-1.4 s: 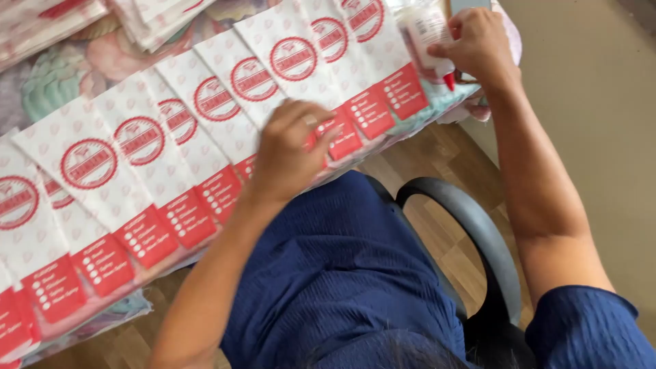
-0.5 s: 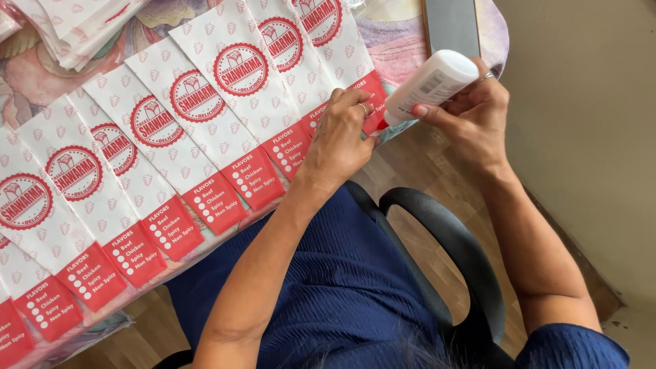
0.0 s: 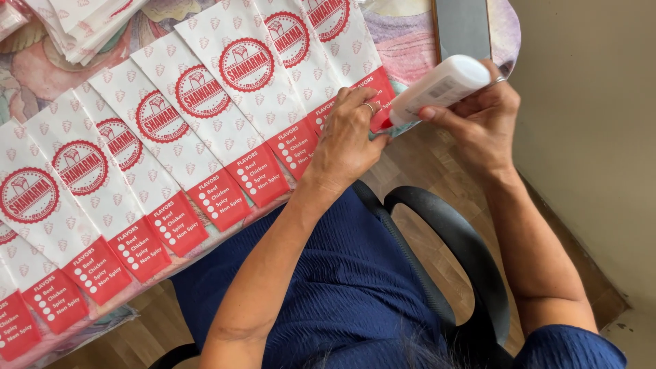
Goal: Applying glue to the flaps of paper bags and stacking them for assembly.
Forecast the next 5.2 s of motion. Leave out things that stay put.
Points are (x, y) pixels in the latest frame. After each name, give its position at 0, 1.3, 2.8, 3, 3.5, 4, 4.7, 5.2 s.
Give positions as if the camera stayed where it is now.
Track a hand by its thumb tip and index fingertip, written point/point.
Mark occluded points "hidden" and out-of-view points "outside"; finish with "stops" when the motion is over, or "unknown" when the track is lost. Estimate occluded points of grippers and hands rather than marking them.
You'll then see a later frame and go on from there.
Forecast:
white glue bottle with red tip: (436, 90) (419, 103) (429, 107) (385, 123) (337, 146) (354, 138) (360, 139) (291, 170)
left hand: (386, 135)/(377, 115) (348, 153)/(338, 139) (314, 147)/(317, 145) (308, 168)/(304, 161) (315, 190)/(302, 166) (305, 172)/(303, 163) (267, 185)/(264, 183) (276, 214)/(265, 190)
right hand: (419, 112)/(450, 72) (403, 125)/(432, 85) (416, 125)/(449, 99) (372, 144)/(399, 105) (336, 167)/(351, 129) (354, 157)/(371, 124) (348, 161)/(372, 124) (296, 189)/(306, 156)

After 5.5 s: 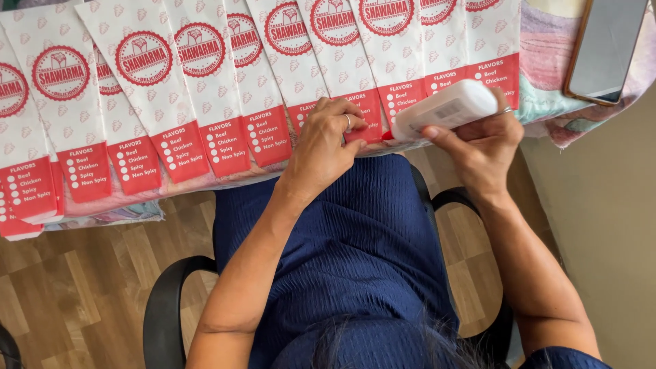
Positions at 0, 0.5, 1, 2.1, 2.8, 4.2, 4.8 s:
white glue bottle with red tip: (444, 111) (404, 117) (420, 105) (365, 120) (351, 119) (338, 121) (253, 140)
left hand: (363, 144)/(363, 128) (350, 126)/(365, 127) (318, 137)/(319, 134) (309, 140)/(319, 133) (270, 153)/(268, 147) (244, 146)/(260, 147) (223, 188)/(216, 165)
right hand: (434, 131)/(466, 100) (403, 136)/(429, 104) (401, 122)/(424, 114) (358, 142)/(384, 113) (335, 140)/(361, 120) (334, 138)/(356, 111) (250, 160)/(265, 128)

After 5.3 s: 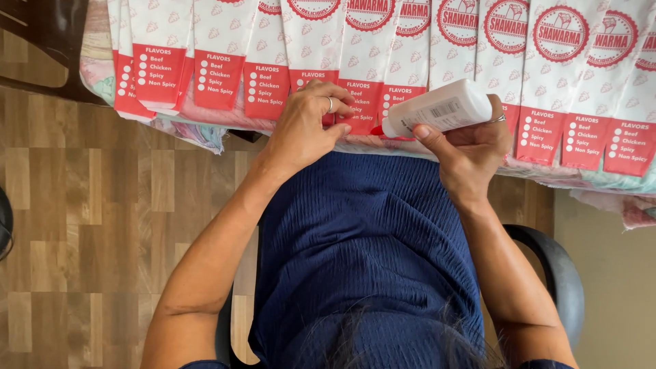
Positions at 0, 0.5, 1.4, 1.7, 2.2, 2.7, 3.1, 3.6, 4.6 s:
white glue bottle with red tip: (437, 111) (415, 113) (336, 94) (384, 93) (347, 96) (345, 84) (272, 80) (303, 81) (239, 65)
left hand: (349, 130)/(350, 116) (340, 115)/(352, 119) (303, 136)/(305, 112) (306, 122)/(305, 108) (292, 111)/(308, 112) (254, 111)/(255, 108) (245, 126)/(250, 111) (255, 110)/(253, 107) (200, 95)/(199, 97)
right hand: (421, 127)/(456, 106) (400, 130)/(432, 107) (331, 114)/(359, 86) (369, 116)/(402, 88) (339, 113)/(369, 88) (333, 104)/(367, 75) (271, 101)/(294, 68) (293, 98)/(326, 69) (233, 86)/(259, 48)

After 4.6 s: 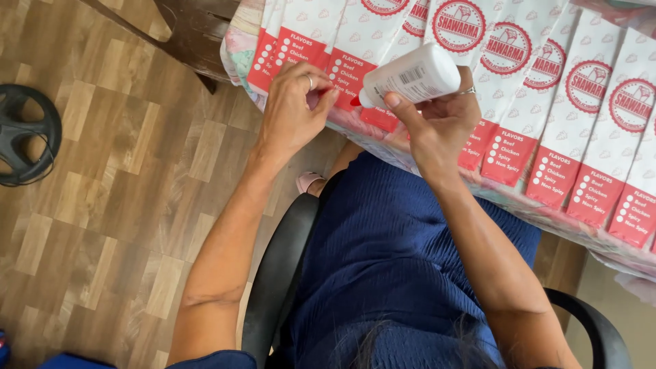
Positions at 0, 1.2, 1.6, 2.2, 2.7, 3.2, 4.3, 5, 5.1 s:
white glue bottle with red tip: (410, 78) (395, 76) (375, 75) outside outside outside stops
red and white shawarma paper bag: hidden hidden hidden (622, 142) (622, 142) (622, 142) (655, 158) outside outside
left hand: (336, 91)/(334, 92) (326, 96)/(332, 88) (306, 90)/(330, 86) (366, 112)/(386, 96) outside outside outside outside (655, 243)/outside
right hand: (388, 94)/(427, 68) (370, 91)/(411, 70) (358, 91)/(390, 74) outside outside outside outside outside outside

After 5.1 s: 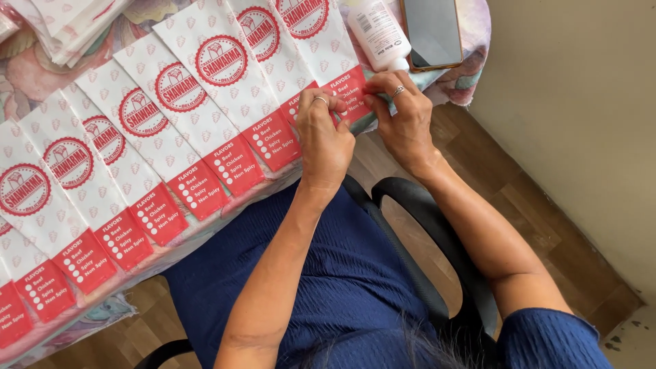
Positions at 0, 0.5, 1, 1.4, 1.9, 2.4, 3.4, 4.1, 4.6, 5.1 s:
red and white shawarma paper bag: (320, 39) (318, 40) (313, 53) stops
red and white shawarma paper bag: (279, 59) (279, 59) (289, 58) (291, 60) (288, 63) (286, 69) (276, 73) stops
left hand: (337, 125)/(341, 111) (342, 121)/(345, 118) (308, 151)/(301, 130) (316, 148)/(312, 142) (314, 144)/(309, 145) (304, 139)/(298, 143) (277, 171)/(267, 156) (274, 169)/(271, 170) (274, 163)/(259, 167) (280, 158)/(259, 156)
right hand: (371, 93)/(368, 87) (365, 95)/(364, 92) (322, 143)/(315, 136) (325, 137)/(323, 132) (326, 130)/(326, 130) (321, 126)/(319, 119) (308, 140)/(288, 139) (285, 158)/(287, 160) (278, 153)/(280, 147) (281, 150)/(280, 147)

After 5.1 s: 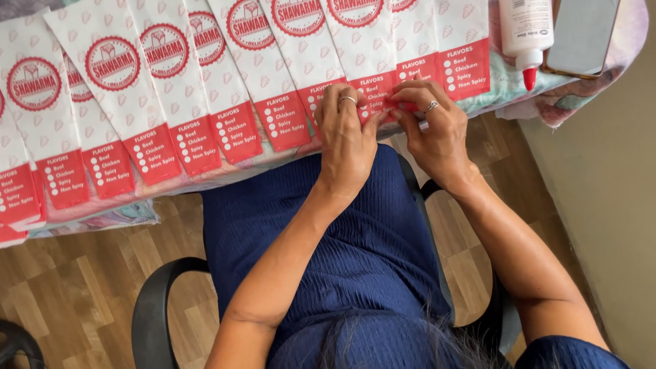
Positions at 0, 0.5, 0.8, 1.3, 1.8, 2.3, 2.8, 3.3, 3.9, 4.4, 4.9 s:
left hand: (377, 114)/(362, 105) (322, 131)/(325, 119) (324, 137)/(320, 122) (328, 136)/(322, 135) (325, 134)/(319, 134) (326, 129)/(318, 137) (323, 130)/(308, 125) (334, 124)/(315, 115) (278, 148)/(266, 130) (281, 152)/(278, 149) (279, 142)/(272, 147)
right hand: (391, 105)/(393, 101) (424, 80)/(401, 68) (344, 132)/(334, 124) (347, 130)/(346, 130) (342, 131)/(346, 126) (341, 126)/(349, 126) (329, 125)/(340, 116) (343, 124)/(345, 115) (336, 125)/(315, 120) (296, 146)/(296, 145) (294, 134)/(304, 135)

